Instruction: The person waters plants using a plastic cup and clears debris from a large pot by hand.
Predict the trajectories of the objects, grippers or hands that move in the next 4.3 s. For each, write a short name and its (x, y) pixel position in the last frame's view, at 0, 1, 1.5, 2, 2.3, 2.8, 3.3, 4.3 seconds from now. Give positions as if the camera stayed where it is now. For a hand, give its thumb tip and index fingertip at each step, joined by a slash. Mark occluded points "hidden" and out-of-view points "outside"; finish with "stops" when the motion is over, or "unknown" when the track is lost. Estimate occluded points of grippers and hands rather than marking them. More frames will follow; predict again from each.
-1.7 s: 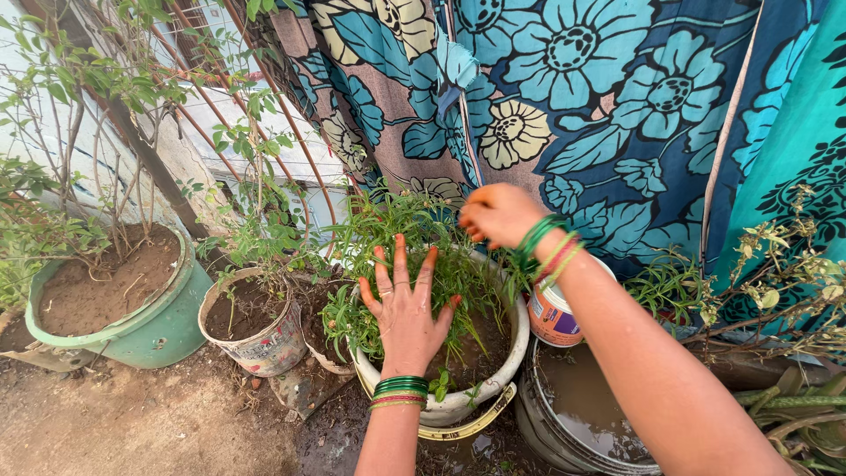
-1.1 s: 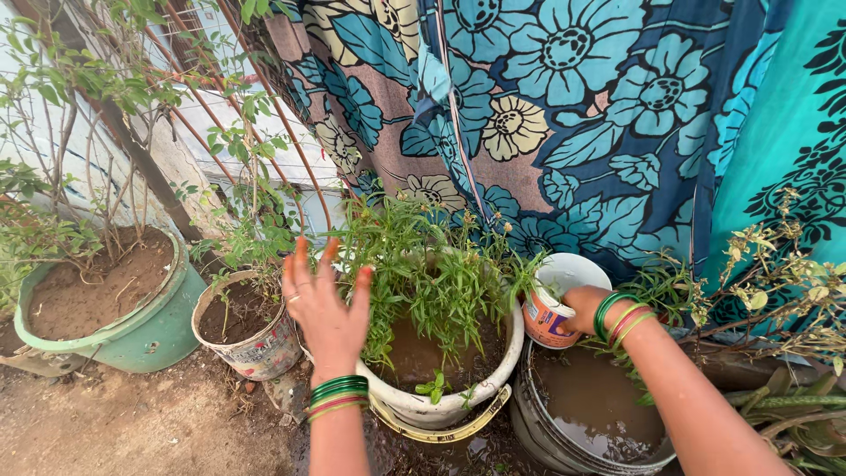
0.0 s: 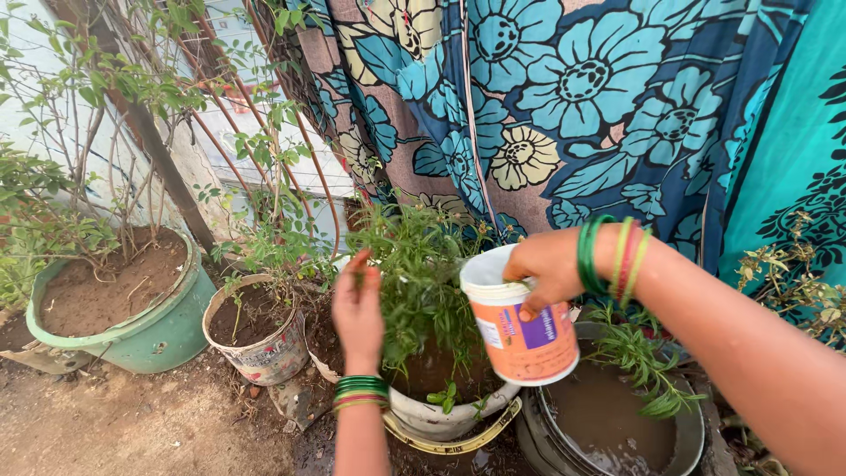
orange and white plastic cup: (520, 317) (574, 294) (539, 327) (660, 332) (694, 314) (578, 294) (601, 309) (608, 305)
left hand: (373, 270)/(366, 250) (458, 246)/(463, 241) (476, 265)/(478, 251) (569, 305)/(561, 265) (574, 352)/(569, 335) (477, 263)/(463, 243) (482, 290)/(463, 256) (346, 223)/(341, 229)
right hand: (528, 322)/(521, 298) (567, 288)/(557, 270) (534, 324)/(524, 298) (647, 324)/(636, 303) (677, 305)/(672, 284) (543, 282)/(542, 260) (551, 297)/(548, 272) (575, 297)/(573, 266)

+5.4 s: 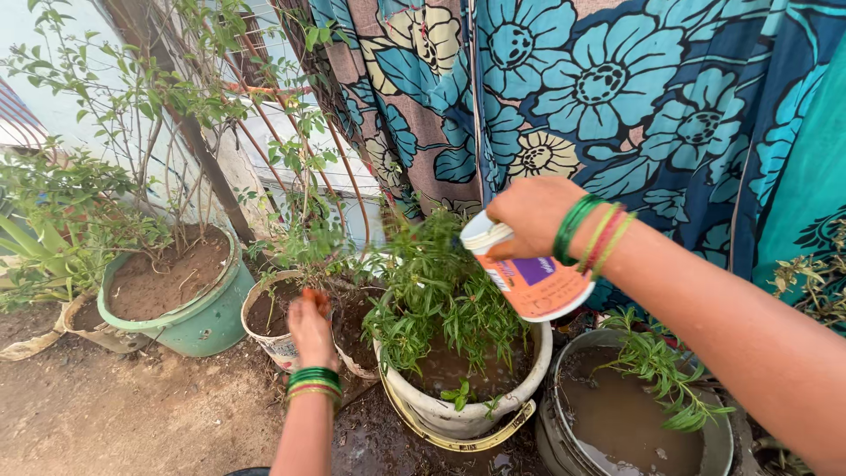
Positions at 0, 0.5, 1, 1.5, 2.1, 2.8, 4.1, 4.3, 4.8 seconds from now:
orange and white plastic cup: (529, 268) (533, 306) (511, 294) (556, 295) (615, 311) (603, 284) (593, 306) (592, 308) (597, 316)
left hand: (314, 289)/(324, 292) (412, 251)/(390, 254) (438, 245)/(439, 244) (471, 237)/(460, 229) (531, 255)/(529, 238) (599, 391)/(592, 347) (581, 355)/(580, 337) (579, 360)/(579, 344) (552, 342)/(556, 317)
right hand: (492, 259)/(503, 228) (497, 298)/(502, 267) (476, 292)/(490, 260) (512, 291)/(530, 253) (588, 285)/(604, 269) (588, 276)/(609, 274) (600, 334)/(601, 308) (602, 335)/(601, 315) (609, 343)/(604, 328)

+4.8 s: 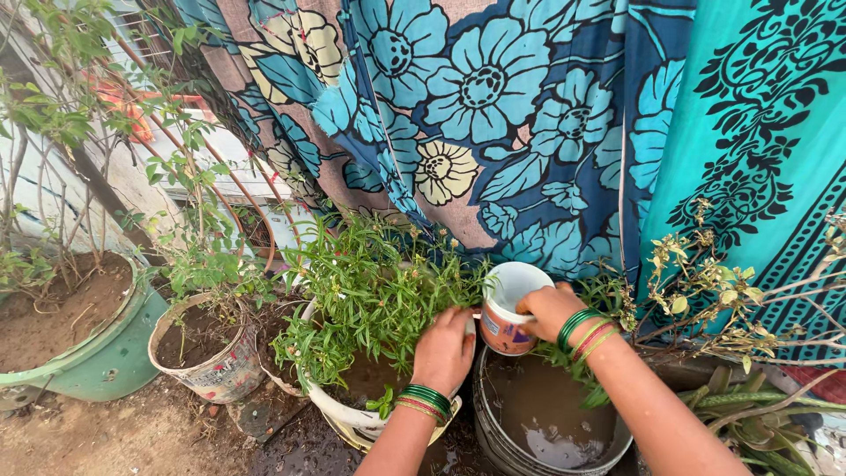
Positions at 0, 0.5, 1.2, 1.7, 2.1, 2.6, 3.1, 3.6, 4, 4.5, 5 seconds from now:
left hand: (471, 339)/(473, 314) (462, 333)/(464, 304) (474, 342)/(472, 313) (472, 346)/(469, 316) (476, 348)/(469, 314) (460, 374)/(459, 348) (314, 323)/(306, 306) (317, 384)/(299, 352) (311, 348)/(299, 339) (308, 350)/(302, 339) (283, 351)/(302, 332)
right hand: (525, 332)/(520, 318) (489, 331)/(497, 318) (495, 341)/(501, 319) (494, 332)/(495, 318) (482, 313)/(493, 313) (482, 322)/(500, 309) (440, 301)/(466, 293) (359, 401)/(344, 396) (350, 387)/(346, 359) (342, 384)/(325, 375) (334, 393)/(324, 379)

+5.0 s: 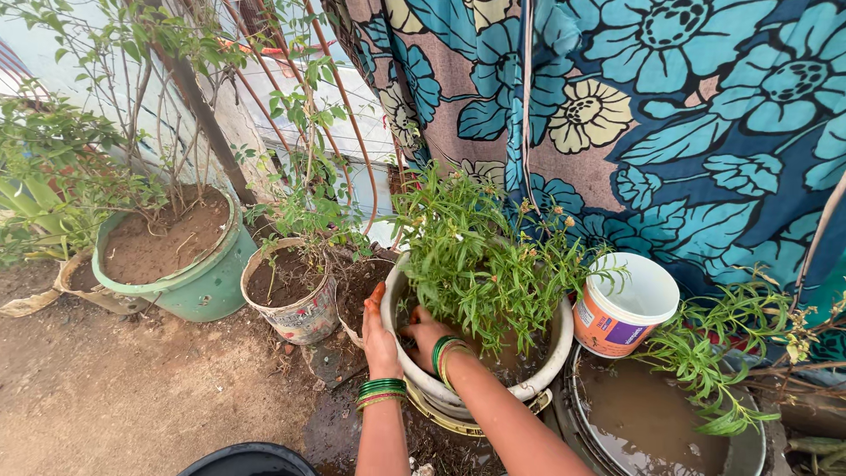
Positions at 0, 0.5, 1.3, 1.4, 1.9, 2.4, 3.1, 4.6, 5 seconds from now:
left hand: (369, 300)/(387, 284) (360, 300)/(383, 283) (383, 309)/(381, 309) (351, 317)/(342, 315) (364, 319)/(353, 311) (359, 315)/(374, 305) (366, 311)/(379, 306) (359, 315)/(335, 314) (365, 319)/(338, 316)
right hand: (411, 351)/(402, 335) (409, 321)/(407, 314) (406, 314)/(406, 305) (409, 322)/(410, 311) (409, 350)/(408, 339) (406, 341)/(405, 334) (412, 352)/(406, 343) (409, 283)/(412, 279) (419, 326)/(417, 323)

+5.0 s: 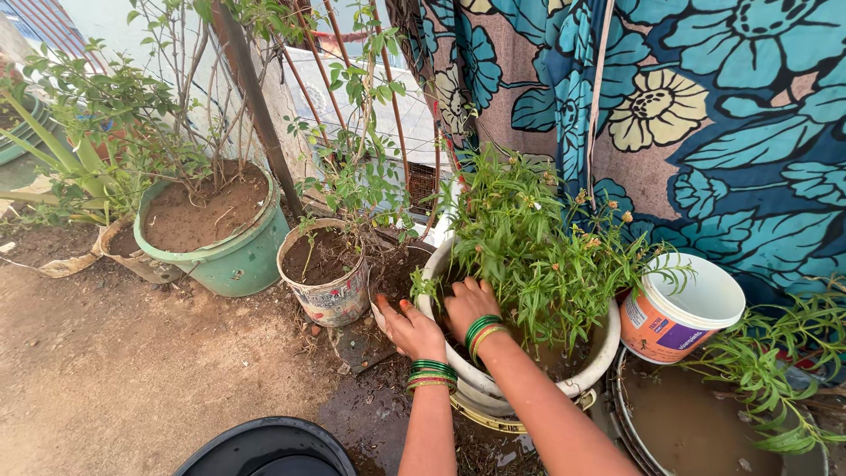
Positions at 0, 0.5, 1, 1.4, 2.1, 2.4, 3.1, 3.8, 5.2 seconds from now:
left hand: (404, 303)/(375, 298) (404, 309)/(393, 300) (405, 305)/(402, 295) (407, 305)/(401, 295) (403, 302)/(398, 292) (405, 299)/(397, 294) (402, 300)/(397, 293) (405, 306)/(396, 292) (408, 310)/(407, 302)
right hand: (457, 315)/(455, 312) (457, 304)/(453, 298) (450, 307)/(441, 302) (459, 286)/(457, 281) (450, 297)/(446, 293) (448, 309)/(451, 300) (442, 324)/(448, 317) (445, 339)/(445, 332) (347, 331)/(345, 314)

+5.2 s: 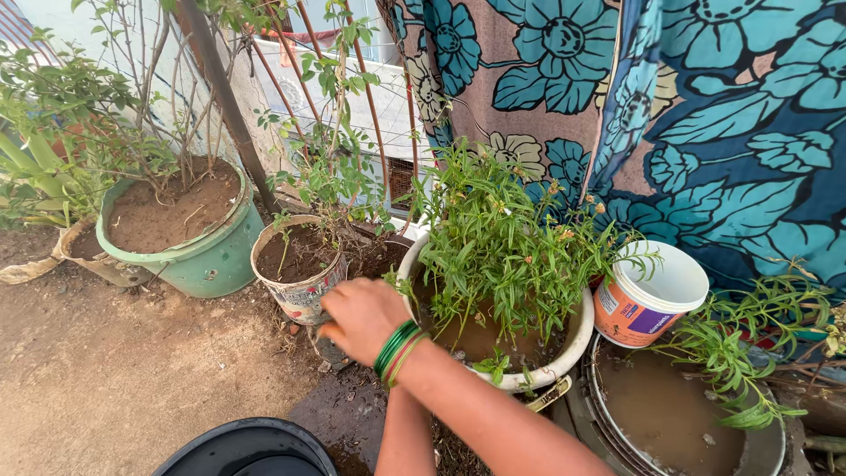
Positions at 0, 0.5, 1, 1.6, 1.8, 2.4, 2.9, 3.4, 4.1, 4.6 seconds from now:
right hand: (329, 327)/(327, 310) (462, 347)/(473, 347) (459, 306)/(459, 300) (440, 293)/(440, 282) (437, 289)/(437, 278) (439, 282)/(435, 270) (469, 343)/(473, 339) (477, 317)/(481, 311) (425, 308)/(436, 321) (473, 308)/(480, 310)

